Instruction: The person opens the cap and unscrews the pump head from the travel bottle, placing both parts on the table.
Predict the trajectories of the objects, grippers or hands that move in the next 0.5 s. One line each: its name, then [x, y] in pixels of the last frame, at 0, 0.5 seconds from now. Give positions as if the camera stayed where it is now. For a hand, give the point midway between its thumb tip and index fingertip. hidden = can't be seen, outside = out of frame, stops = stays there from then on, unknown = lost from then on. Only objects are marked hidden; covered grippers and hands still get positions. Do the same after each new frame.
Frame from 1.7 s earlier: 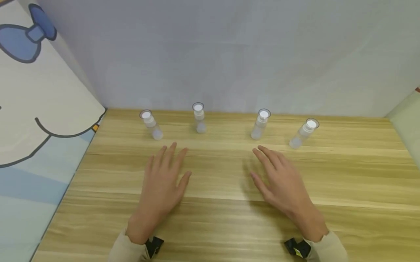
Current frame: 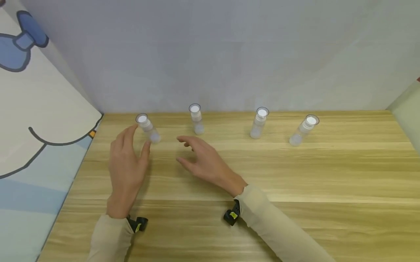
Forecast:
right hand: [177, 147] [170, 143]

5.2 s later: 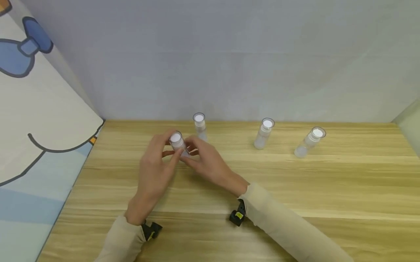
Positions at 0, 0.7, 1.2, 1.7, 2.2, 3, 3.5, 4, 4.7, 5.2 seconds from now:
clear travel bottle: [182, 150] [203, 161] [217, 168] [224, 170] [231, 173] [235, 172] [239, 176] [241, 182] [244, 188] [245, 188]
clear plastic cap: [177, 140] [196, 151] [206, 159] [213, 162] [218, 165] [219, 165] [221, 170] [222, 177] [224, 183] [226, 184]
white pump head: [177, 141] [197, 152] [208, 161] [215, 163] [220, 166] [221, 166] [224, 171] [225, 177] [227, 186] [228, 186]
left hand: [178, 140] [197, 150] [208, 158] [214, 161] [219, 164] [220, 165] [226, 168] [228, 177] [230, 185] [230, 186]
right hand: [180, 150] [199, 159] [211, 165] [219, 168] [224, 172] [229, 171] [231, 175] [233, 180] [235, 186] [239, 188]

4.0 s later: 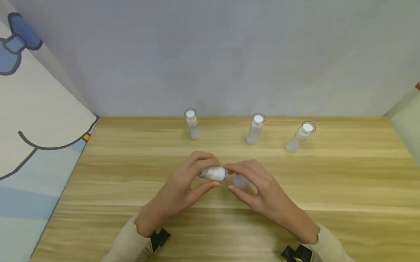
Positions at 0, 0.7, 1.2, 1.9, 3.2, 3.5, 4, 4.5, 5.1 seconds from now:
clear travel bottle: [231, 178] [233, 184] [235, 183] [234, 182] [251, 177] [247, 178] stops
clear plastic cap: [212, 173] [213, 179] [215, 180] [215, 179] [186, 164] [187, 166] [187, 164] [179, 158] [169, 156]
white pump head: [215, 173] [217, 182] [218, 182] [218, 180] [232, 170] [227, 172] [228, 172] [228, 171] [230, 169]
left hand: [217, 173] [219, 181] [219, 182] [221, 179] [194, 165] [193, 166] [193, 164] [184, 154] [174, 153]
right hand: [223, 176] [225, 182] [229, 183] [229, 181] [241, 177] stops

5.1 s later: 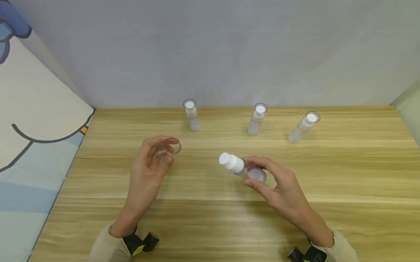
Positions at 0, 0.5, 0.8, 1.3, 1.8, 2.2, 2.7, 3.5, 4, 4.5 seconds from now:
clear plastic cap: [168, 149] [166, 151] [169, 154] [171, 158] [171, 158] [171, 160] stops
left hand: [173, 146] [171, 149] [172, 153] [172, 157] [172, 157] [171, 159] [173, 161] [173, 160] [172, 161] [167, 154]

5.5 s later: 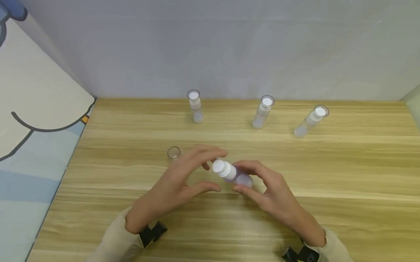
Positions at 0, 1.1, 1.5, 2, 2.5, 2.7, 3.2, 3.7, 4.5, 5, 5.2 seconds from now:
clear travel bottle: [238, 178] [238, 183] [239, 183] [239, 180] [241, 186] [241, 188] [241, 183] stops
white pump head: [224, 170] [220, 181] [219, 182] [219, 179] [232, 188] [233, 190] [226, 181] [224, 178] [224, 185] stops
left hand: [219, 170] [223, 181] [222, 184] [225, 181] [232, 187] [231, 189] [228, 181] [229, 180] [227, 184] stops
right hand: [230, 175] [230, 182] [229, 181] [229, 179] [231, 184] [231, 186] [230, 181] stops

